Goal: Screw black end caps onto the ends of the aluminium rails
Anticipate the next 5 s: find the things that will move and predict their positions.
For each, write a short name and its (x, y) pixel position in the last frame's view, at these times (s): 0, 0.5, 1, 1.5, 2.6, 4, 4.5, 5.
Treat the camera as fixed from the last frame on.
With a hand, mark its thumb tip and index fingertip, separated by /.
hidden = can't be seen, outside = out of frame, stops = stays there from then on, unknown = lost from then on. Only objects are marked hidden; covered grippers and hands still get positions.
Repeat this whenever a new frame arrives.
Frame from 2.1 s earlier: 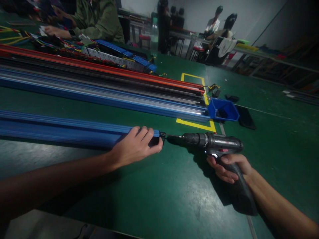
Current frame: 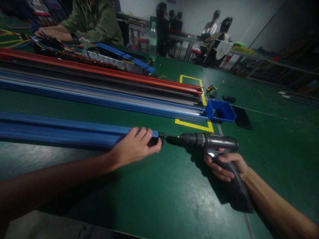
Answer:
black cordless drill: (220, 148) (221, 148) (221, 148) (221, 148) (221, 148) (224, 153) (265, 174) (256, 193)
blue aluminium rail: (74, 133) (77, 132) (77, 133) (76, 132) (33, 132) outside (15, 130) (51, 127)
left hand: (152, 146)/(160, 139) (152, 146)/(160, 139) (151, 145)/(160, 139) (152, 146)/(160, 139) (157, 148)/(159, 137) (157, 145)/(158, 132) (157, 143)/(159, 131) (158, 143)/(161, 131)
right hand: (219, 159)/(211, 162) (219, 160)/(211, 163) (219, 160)/(212, 163) (218, 160)/(209, 162) (216, 157)/(208, 160) (217, 158)/(207, 159) (246, 181)/(236, 177) (259, 200)/(249, 180)

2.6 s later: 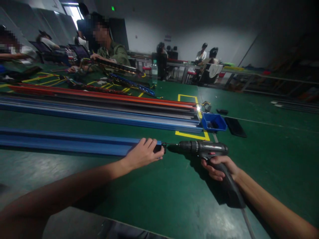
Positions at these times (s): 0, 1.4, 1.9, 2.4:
black cordless drill: (214, 153) (216, 156) (252, 173) (255, 196)
blue aluminium rail: (77, 143) (58, 146) (68, 142) (86, 140)
right hand: (211, 162)/(205, 164) (212, 162)/(204, 164) (238, 181)/(231, 179) (260, 204)/(247, 184)

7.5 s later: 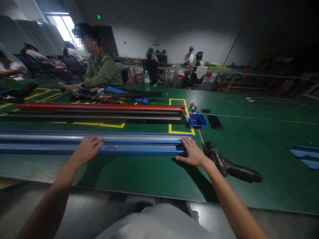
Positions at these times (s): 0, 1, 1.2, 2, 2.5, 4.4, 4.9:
blue aluminium rail: (99, 149) (92, 149) (95, 148) (92, 142) (100, 127) (119, 118) (111, 119)
blue aluminium rail with silver channel: (95, 139) (97, 137) (97, 137) (97, 137) (97, 137) (97, 137) (109, 128)
left hand: (101, 143)/(103, 139) (70, 155)/(70, 153) unknown
right hand: (175, 157)/(180, 138) (181, 150)/(183, 146) (181, 149)/(183, 145) (186, 141)/(189, 135) (186, 125)/(188, 122) (180, 126)/(183, 124) (178, 137)/(181, 134)

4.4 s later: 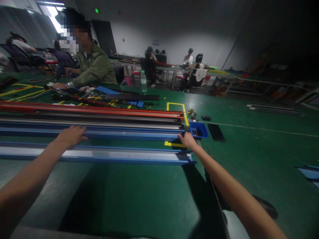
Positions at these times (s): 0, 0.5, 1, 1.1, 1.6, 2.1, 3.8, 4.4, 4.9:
blue aluminium rail: (97, 133) (85, 136) stops
blue aluminium rail with silver channel: (95, 155) (78, 155) (77, 158) (78, 159) (84, 162) (87, 162) (75, 163) (67, 164) (71, 164)
black end cap: hidden hidden hidden hidden hidden hidden hidden (189, 123) (168, 161)
left hand: (93, 130)/(87, 132) (153, 164)/(151, 147) (146, 165)/(141, 152) (140, 165)/(136, 153) (144, 158)/(142, 145) (168, 170)/(166, 155) (162, 159)/(159, 159) stops
right hand: (178, 136)/(181, 133) (175, 152)/(178, 147) (163, 160)/(169, 151) (157, 163)/(164, 151) (164, 149)/(163, 142) (193, 133)/(196, 130) unknown

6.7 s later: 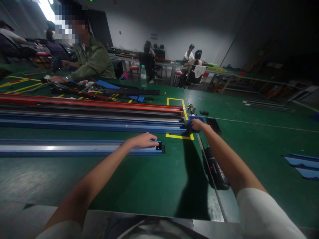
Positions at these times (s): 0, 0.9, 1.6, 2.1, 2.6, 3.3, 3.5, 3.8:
blue aluminium rail with silver channel: (80, 148) (80, 149) (71, 150) (77, 150) (82, 149) (78, 153) (80, 152) (85, 149)
right hand: (187, 127)/(188, 124) (189, 127)/(189, 124) (187, 127)/(188, 124) (189, 125)/(190, 123) (187, 130)/(185, 130) (176, 150)/(174, 152) (176, 148)/(174, 150) (175, 147)/(174, 147)

